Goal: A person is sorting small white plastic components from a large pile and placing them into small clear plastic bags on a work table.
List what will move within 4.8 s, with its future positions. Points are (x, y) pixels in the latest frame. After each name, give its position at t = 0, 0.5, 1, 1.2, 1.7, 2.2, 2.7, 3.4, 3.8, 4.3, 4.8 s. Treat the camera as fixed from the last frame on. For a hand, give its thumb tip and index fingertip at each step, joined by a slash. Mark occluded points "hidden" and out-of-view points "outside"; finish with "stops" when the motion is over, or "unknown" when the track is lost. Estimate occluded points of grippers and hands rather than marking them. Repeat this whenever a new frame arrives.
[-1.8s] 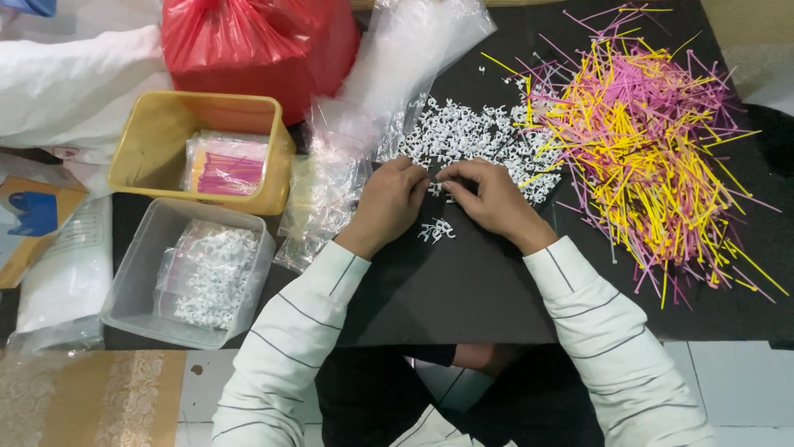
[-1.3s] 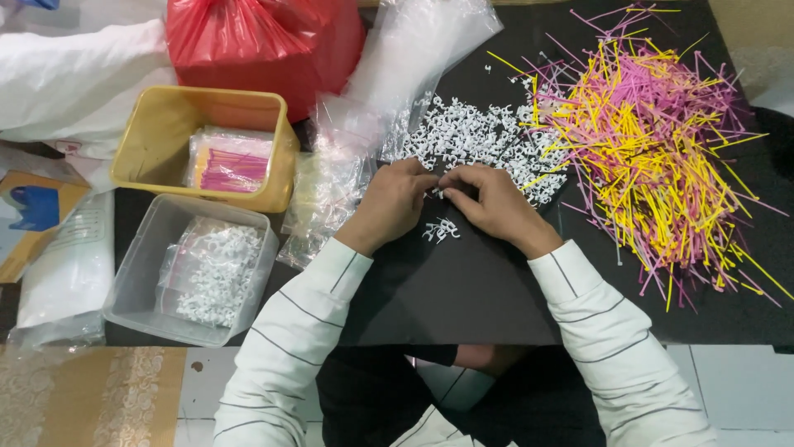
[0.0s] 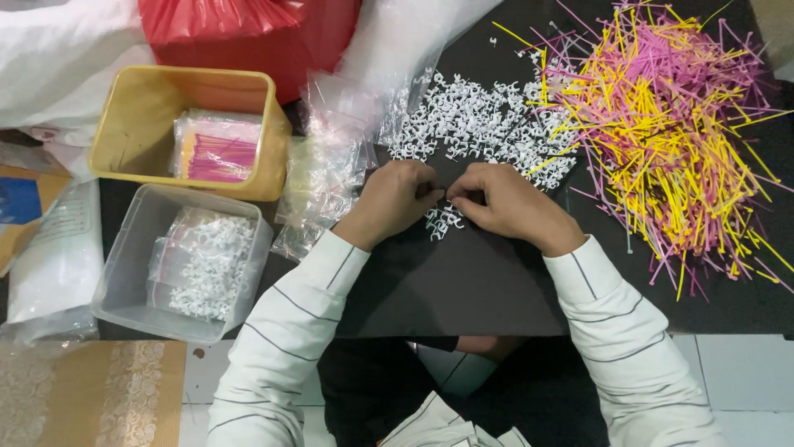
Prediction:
left hand: (431, 194)/(434, 191) (418, 170)/(419, 171) (446, 171)/(452, 160) (445, 176)/(449, 166) (440, 185)/(446, 177) (445, 171)/(441, 167) (439, 188)/(437, 187) (449, 146)/(454, 140) (442, 156)/(450, 151) (434, 232)/(442, 199) (439, 163)/(443, 153)
right hand: (456, 202)/(449, 199) (483, 160)/(477, 149) (482, 163)/(476, 151) (480, 166)/(475, 156) (480, 179)/(477, 169) (467, 193)/(464, 188) (500, 160)/(495, 149) (495, 168)/(493, 158) (491, 173)/(483, 165) (466, 203)/(456, 198) (496, 149)/(503, 139)

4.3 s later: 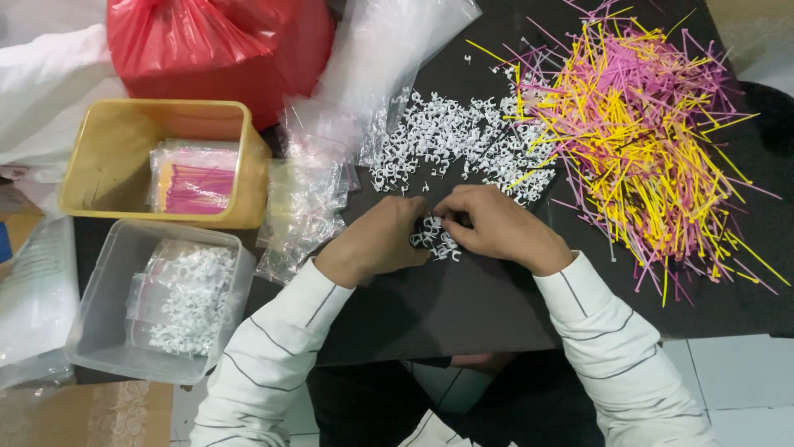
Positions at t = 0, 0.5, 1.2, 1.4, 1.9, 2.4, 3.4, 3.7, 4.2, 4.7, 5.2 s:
left hand: (416, 253)/(422, 219) (417, 184)/(421, 174) (426, 167)/(426, 162) (427, 214)/(428, 209) (418, 260)/(425, 222) (433, 249)/(435, 210) (376, 189)/(376, 179) (375, 184)/(376, 177) (380, 178)/(387, 144) (442, 252)/(466, 220) (439, 270)/(443, 222)
right hand: (446, 223)/(436, 218) (474, 167)/(480, 157) (456, 185)/(454, 182) (454, 220)/(452, 221) (469, 260)/(448, 219) (471, 233)/(455, 210) (460, 195)/(453, 180) (440, 199)/(429, 184) (440, 199)/(433, 182) (464, 202)/(458, 193) (464, 258)/(444, 218)

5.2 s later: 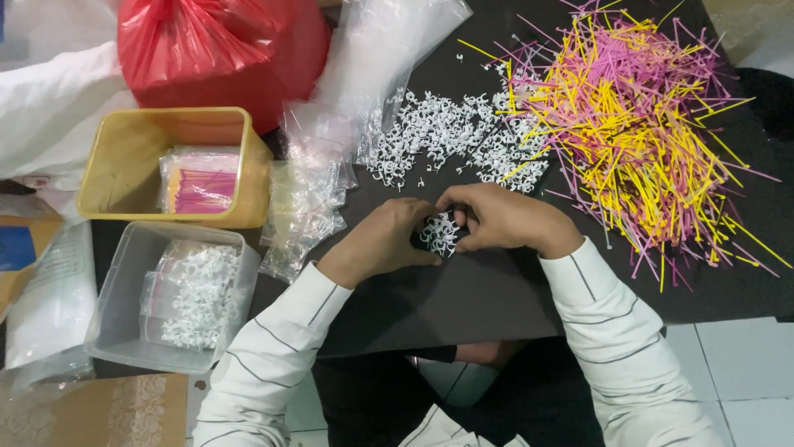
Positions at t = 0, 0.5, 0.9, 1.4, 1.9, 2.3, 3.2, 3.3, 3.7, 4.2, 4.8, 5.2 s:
left hand: (436, 262)/(438, 215) (428, 256)/(430, 215) (428, 253)/(430, 217) (433, 239)/(432, 213) (431, 247)/(424, 197) (438, 253)/(428, 205) (403, 199)/(411, 190) (404, 200)/(410, 191) (406, 201)/(412, 191) (419, 230)/(418, 203) (435, 253)/(428, 207) (450, 258)/(432, 200)
right hand: (461, 249)/(440, 212) (448, 241)/(443, 224) (447, 242)/(443, 229) (442, 213)/(441, 213) (444, 209)/(437, 204) (457, 234)/(446, 201) (499, 188)/(495, 183) (498, 187)/(495, 179) (494, 184)/(493, 178) (455, 207)/(450, 206) (459, 241)/(443, 209) (504, 177)/(501, 164)

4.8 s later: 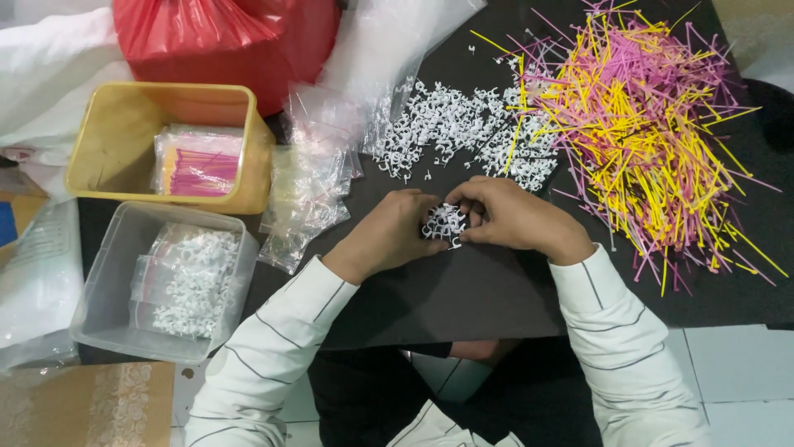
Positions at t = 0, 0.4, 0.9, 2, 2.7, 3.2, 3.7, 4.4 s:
small clear plastic bag: hidden hidden hidden hidden (290, 178) (340, 177) (462, 137) (450, 174)
left hand: (443, 248)/(437, 201) (459, 253)/(442, 194) (444, 254)/(438, 195) (448, 223)/(438, 193) (309, 189)/(295, 201) (329, 177)/(349, 172) (445, 154)/(437, 102) (464, 192)/(464, 149)
right hand: (467, 237)/(452, 203) (514, 173)/(512, 161) (478, 199)/(476, 192) (458, 213)/(456, 185) (460, 196)/(456, 182) (462, 186)/(459, 171) (478, 147)/(476, 161) (460, 162)/(457, 172)

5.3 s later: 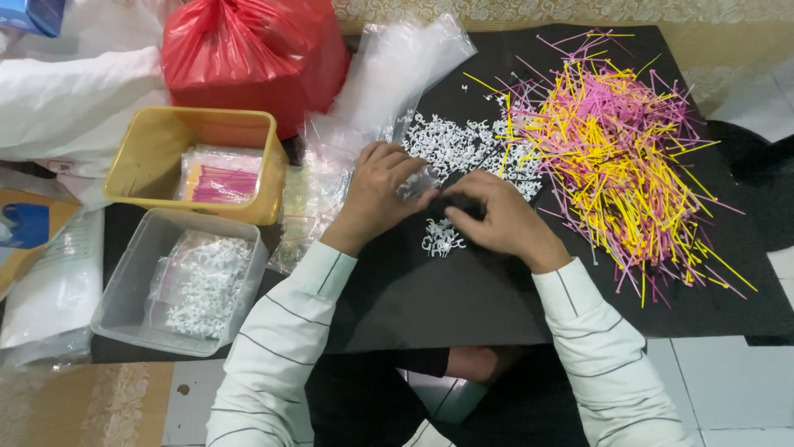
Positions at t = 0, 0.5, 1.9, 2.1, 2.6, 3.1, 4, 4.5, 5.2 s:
small clear plastic bag: (418, 184) (416, 185) (419, 197) (424, 201) (430, 196) (429, 194) (423, 188) (425, 193) (430, 201)
small bunch of white plastic clips: (442, 237) hidden (448, 241) (452, 239) (452, 239) (452, 239) (444, 238) (449, 243) (457, 250)
left hand: (433, 191)/(426, 163) (433, 192)/(422, 167) (433, 215)/(426, 178) (439, 222)/(435, 185) (448, 215)/(443, 179) (448, 211)/(442, 175) (440, 205)/(430, 174) (444, 210)/(435, 176) (448, 221)/(444, 183)
right hand: (444, 206)/(442, 194) (428, 241)/(437, 237) (460, 234)/(452, 217) (467, 221)/(466, 199) (453, 188)/(456, 166) (465, 182)/(449, 168) (440, 239)/(447, 236) (450, 246)/(441, 245) (469, 199)/(466, 182)

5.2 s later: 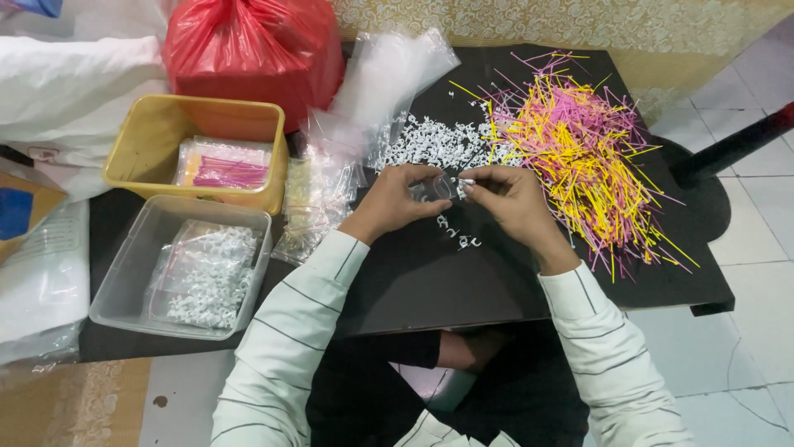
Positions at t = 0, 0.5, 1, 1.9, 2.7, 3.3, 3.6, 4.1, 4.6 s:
small bunch of white plastic clips: (458, 235) (458, 235) (452, 232) hidden (452, 192) (457, 196) (460, 198) (464, 201) hidden
right hand: (467, 188)/(463, 173) (459, 177)/(450, 166) (466, 239)/(456, 218) (444, 241)/(447, 240) (461, 183)/(452, 174) (461, 240)/(440, 231) (457, 237)/(451, 234) (467, 197)/(468, 181) (451, 189)/(458, 169)

